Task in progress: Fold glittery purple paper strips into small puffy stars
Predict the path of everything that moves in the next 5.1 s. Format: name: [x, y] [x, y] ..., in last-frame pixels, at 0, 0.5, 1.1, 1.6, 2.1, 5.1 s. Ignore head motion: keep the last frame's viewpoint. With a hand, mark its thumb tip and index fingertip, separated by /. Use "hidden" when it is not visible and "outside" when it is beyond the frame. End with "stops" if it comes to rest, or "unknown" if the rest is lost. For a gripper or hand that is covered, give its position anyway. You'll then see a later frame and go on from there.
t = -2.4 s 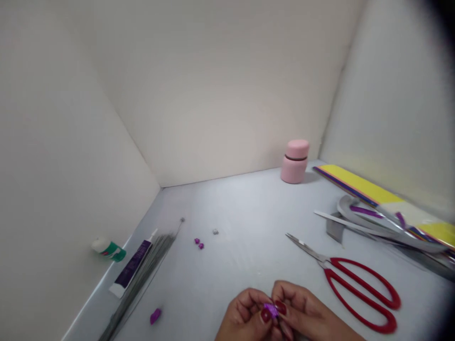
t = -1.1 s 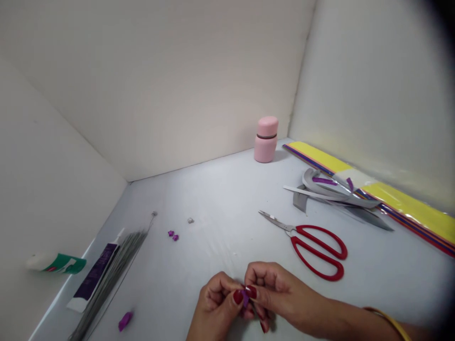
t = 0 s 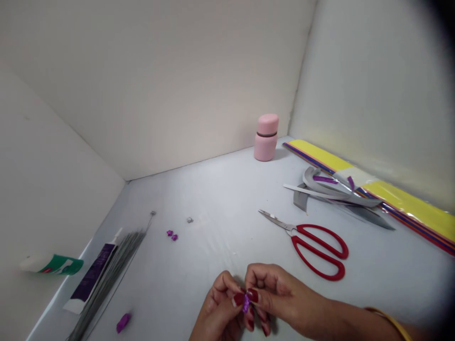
glittery purple folded paper star: [246, 302] [246, 288] [243, 295] [245, 292] [246, 286] [243, 294]
left hand: [241, 294]/[240, 298] [243, 286]/[246, 285] [247, 293]/[246, 298] [243, 285]/[246, 296] [244, 285]/[246, 289] unknown

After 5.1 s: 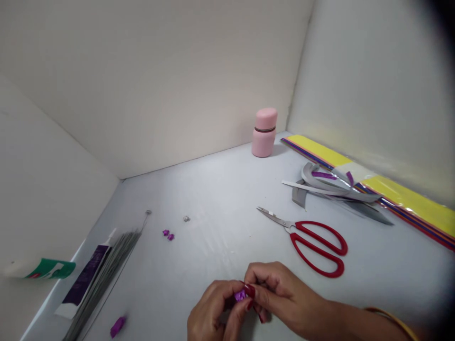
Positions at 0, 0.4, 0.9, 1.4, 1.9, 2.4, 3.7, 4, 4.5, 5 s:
glittery purple folded paper star: [241, 296] [239, 292] [238, 284] [236, 286] [226, 278] [224, 279] [238, 293] [239, 292] [237, 288] [246, 296]
red-handled scissors: [302, 234] [302, 234] [302, 234] [302, 234] [304, 236] [288, 280] [277, 310] [277, 310] [280, 285] [308, 227]
right hand: [244, 287]/[251, 303] [245, 285]/[252, 303] [246, 281]/[247, 295] [252, 289]/[247, 295] [312, 245]/[296, 229] [284, 281]/[254, 252] [281, 323]/[252, 290] [280, 324]/[255, 298] [279, 287]/[256, 262] [285, 246]/[279, 252]

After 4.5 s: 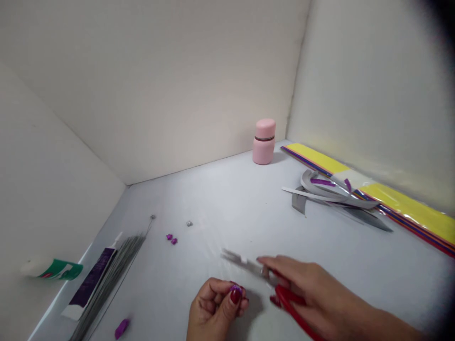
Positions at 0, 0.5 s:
glittery purple folded paper star: [237, 289] [246, 297]
red-handled scissors: [278, 286] [304, 231]
left hand: [242, 289]/[235, 294] [247, 297]/[243, 286]
right hand: [278, 290]/[256, 266] [283, 249]/[278, 255]

